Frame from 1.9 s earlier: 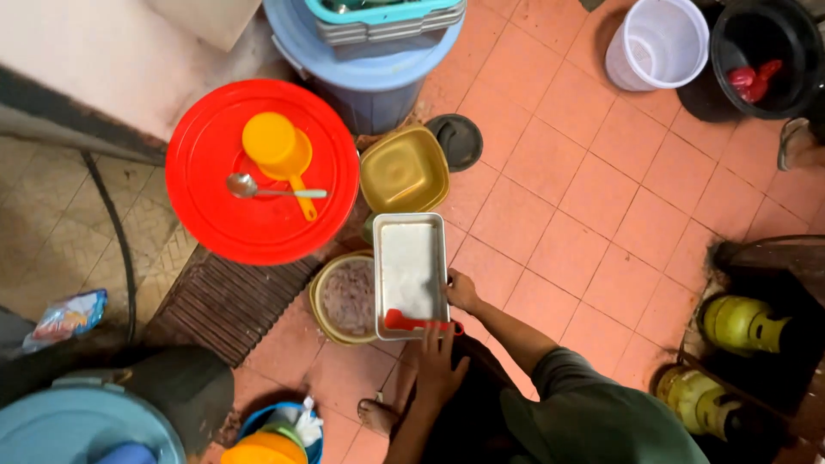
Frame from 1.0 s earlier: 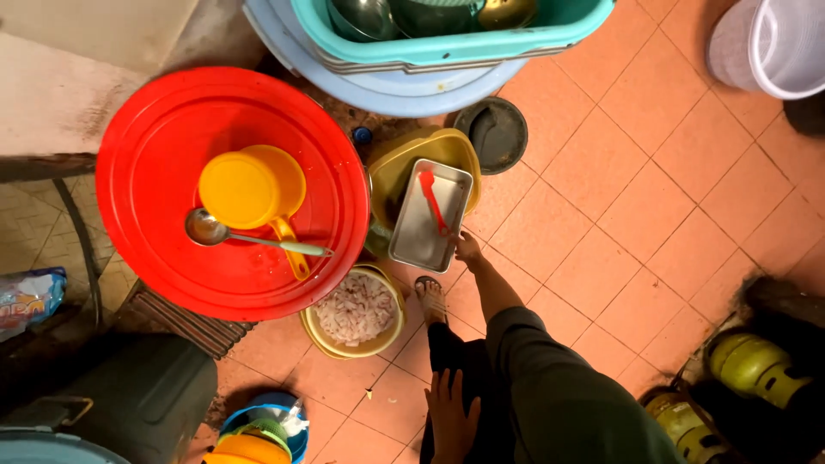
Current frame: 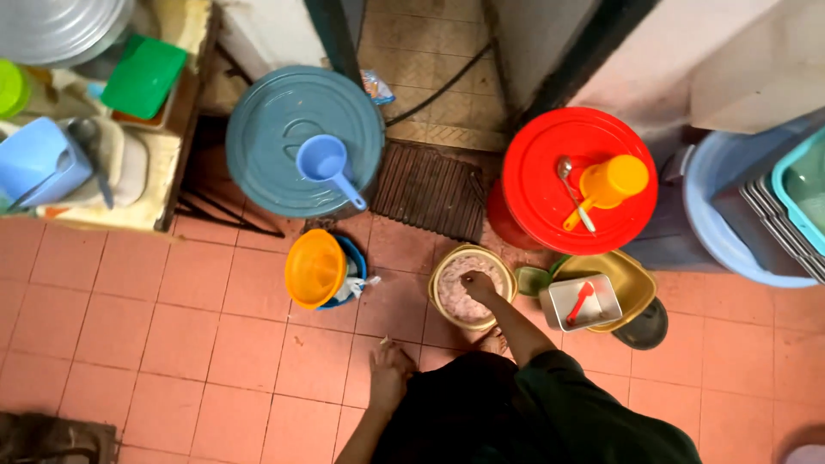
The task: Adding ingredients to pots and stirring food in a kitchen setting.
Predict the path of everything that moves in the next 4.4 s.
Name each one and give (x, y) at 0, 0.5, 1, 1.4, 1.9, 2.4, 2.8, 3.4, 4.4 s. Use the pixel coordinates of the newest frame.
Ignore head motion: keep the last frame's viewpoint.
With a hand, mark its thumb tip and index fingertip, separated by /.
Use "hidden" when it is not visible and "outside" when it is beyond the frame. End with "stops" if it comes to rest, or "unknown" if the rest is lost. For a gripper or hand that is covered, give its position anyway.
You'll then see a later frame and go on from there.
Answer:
blue plastic water dipper: (326, 164) (323, 159) (365, 168) (406, 169) (396, 162) (386, 155) (378, 150) (491, 226) outside
round teal bucket lid: (304, 140) (304, 140) (311, 151) (291, 129) (258, 82) (258, 87) (280, 108) (321, 134) hidden
left hand: (411, 372)/(406, 371) (322, 294)/(323, 290) (328, 221)/(329, 223) (300, 211)/(302, 217) (236, 155)/(244, 159) (236, 164)/(244, 167) (258, 183)/(266, 187) (382, 219)/(384, 215) outside
right hand: (460, 281)/(461, 277) (355, 197)/(368, 186) (405, 213)/(404, 211) (448, 210)/(448, 207) (353, 158)/(353, 153) (355, 182)/(353, 171) (403, 198)/(403, 191) (462, 282)/(466, 277) outside

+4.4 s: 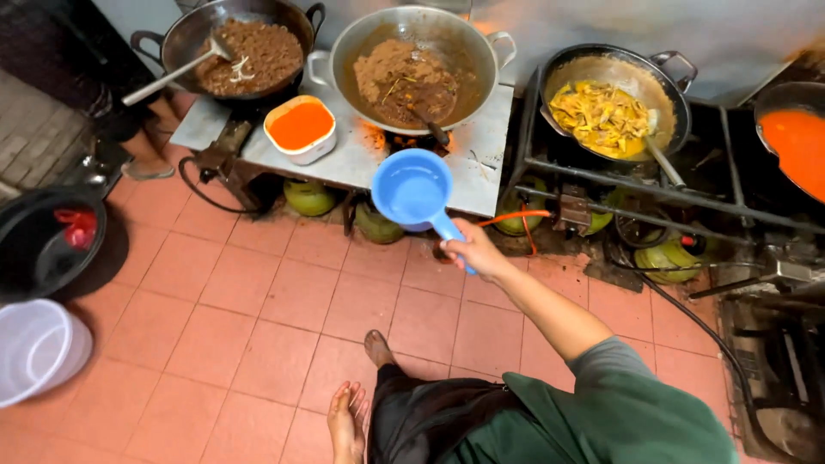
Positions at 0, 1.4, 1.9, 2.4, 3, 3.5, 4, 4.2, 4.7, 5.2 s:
blue plastic water dipper: (415, 193) outside outside (339, 94) (306, 112) (310, 104) (328, 112) (331, 116) (342, 87) (319, 93)
metal spatula with dark handle: (423, 121) (423, 121) (423, 121) (423, 121) (406, 96) (411, 80) (467, 61) (455, 42) (452, 1) (460, 95)
left hand: (346, 390)/(350, 381) (311, 207)/(316, 206) (295, 183)/(300, 186) (351, 128)/(359, 128) (313, 142)/(311, 144) (319, 134)/(322, 132) (338, 140)/(336, 143) (344, 141)/(343, 143) (359, 115)/(363, 112) (340, 118)/(343, 117)
right hand: (442, 247)/(438, 233) (437, 36)/(446, 29) (418, 36)/(415, 15) (338, 133)/(349, 119) (419, 127)/(424, 111) (440, 97)/(440, 98) (490, 69)/(498, 78) (488, 54)/(484, 52) (470, 0)/outside (515, 73)/(498, 79)

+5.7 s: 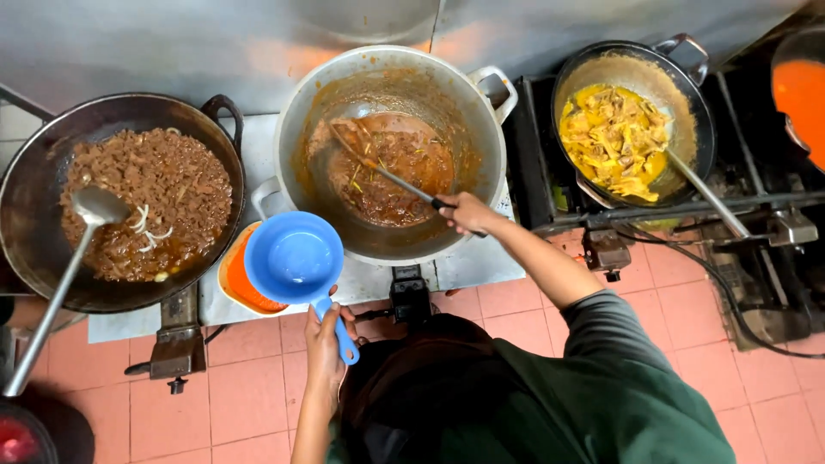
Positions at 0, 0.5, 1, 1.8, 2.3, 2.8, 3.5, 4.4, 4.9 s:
blue plastic water dipper: (295, 263) (302, 267) (310, 266) (299, 280) (287, 288) (281, 299) (287, 298) (297, 285) (328, 268)
metal spatula with dark handle: (402, 183) (506, 140) (416, 115) (429, 159) (465, 183) (434, 177) (481, 175) (418, 205) (460, 192)
left hand: (335, 303)/(334, 285) (340, 308)/(341, 289) (350, 304)/(349, 287) (336, 323)/(338, 306) (317, 337)/(323, 318) (311, 348)/(318, 330) (316, 349)/(323, 330) (329, 330)/(333, 313) (357, 314)/(361, 296)
right hand: (445, 214)/(438, 195) (540, 151)/(546, 153) (466, 117)/(444, 110) (474, 179)/(461, 166) (501, 189)/(506, 188) (470, 196)/(473, 196) (495, 168)/(504, 165) (457, 225)/(457, 220) (495, 228)/(499, 212)

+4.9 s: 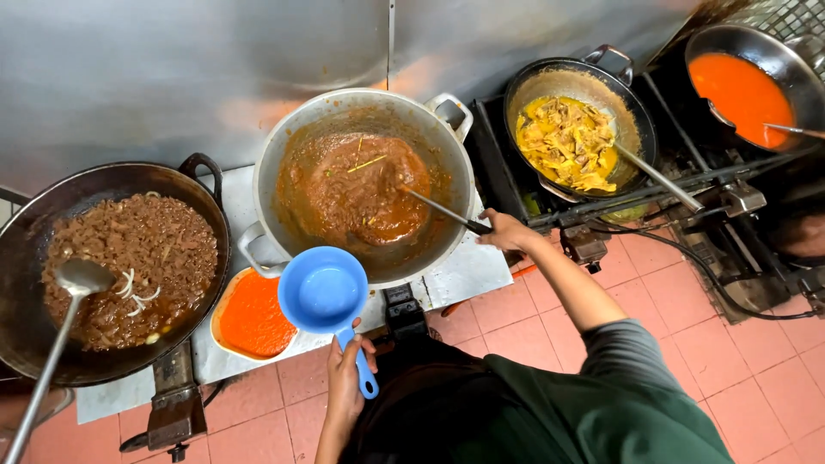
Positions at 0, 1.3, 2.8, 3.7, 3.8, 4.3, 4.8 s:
blue plastic water dipper: (324, 295) (292, 314) (362, 343) outside outside outside outside
metal spatula with dark handle: (438, 208) (443, 240) (440, 242) hidden hidden hidden hidden
left hand: (358, 335)/(359, 318) (335, 349)/(335, 332) (373, 384)/(379, 366) outside outside outside outside
right hand: (476, 235)/(478, 220) (484, 255)/(470, 240) (473, 276)/(463, 256) outside outside outside outside

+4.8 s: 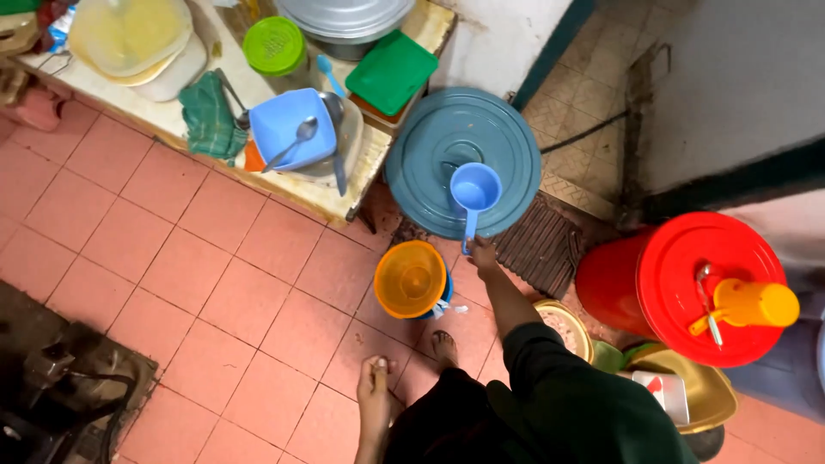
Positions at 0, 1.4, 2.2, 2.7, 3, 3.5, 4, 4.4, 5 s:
Sania cooking oil pouch: hidden outside outside outside outside outside (108, 302) outside outside
left hand: (381, 363)/(390, 362) (72, 116)/(68, 105) (66, 69)/(86, 60) (82, 75)/(99, 61) (96, 84)/(113, 73) (88, 46)/(128, 58) (250, 265)/(260, 285) (354, 458)/(370, 459) outside
right hand: (466, 239)/(465, 237) (43, 58)/(33, 50) (30, 30)/(27, 19) outside outside outside (83, 329)/(80, 336) outside outside

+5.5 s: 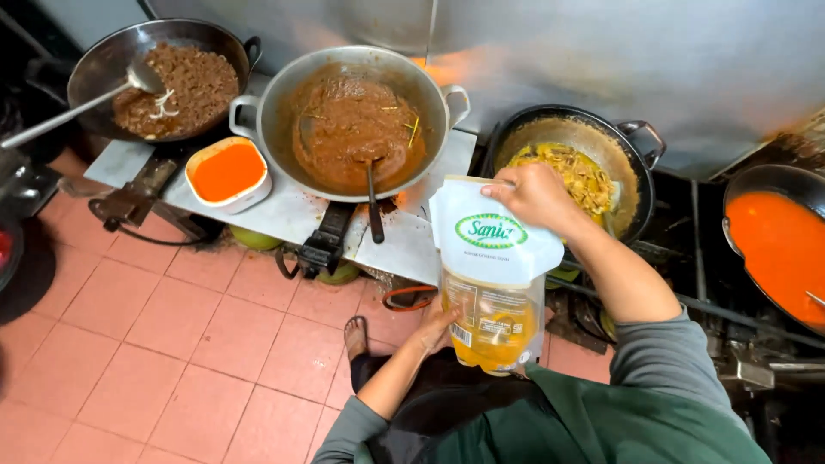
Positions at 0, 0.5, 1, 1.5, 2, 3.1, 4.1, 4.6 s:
Sania cooking oil pouch: (491, 273) (434, 184) (385, 137) (434, 148) (446, 202) (588, 359) outside hidden
left hand: (460, 312)/(471, 288) (396, 191)/(420, 202) (352, 149)/(372, 155) (396, 152)/(415, 161) (408, 203)/(418, 207) (493, 387)/(508, 375) outside outside
right hand: (485, 193)/(493, 190) (438, 112)/(450, 112) (374, 71)/(385, 71) (437, 80)/(450, 80) (444, 140)/(454, 139) (593, 382)/(593, 390) outside unknown

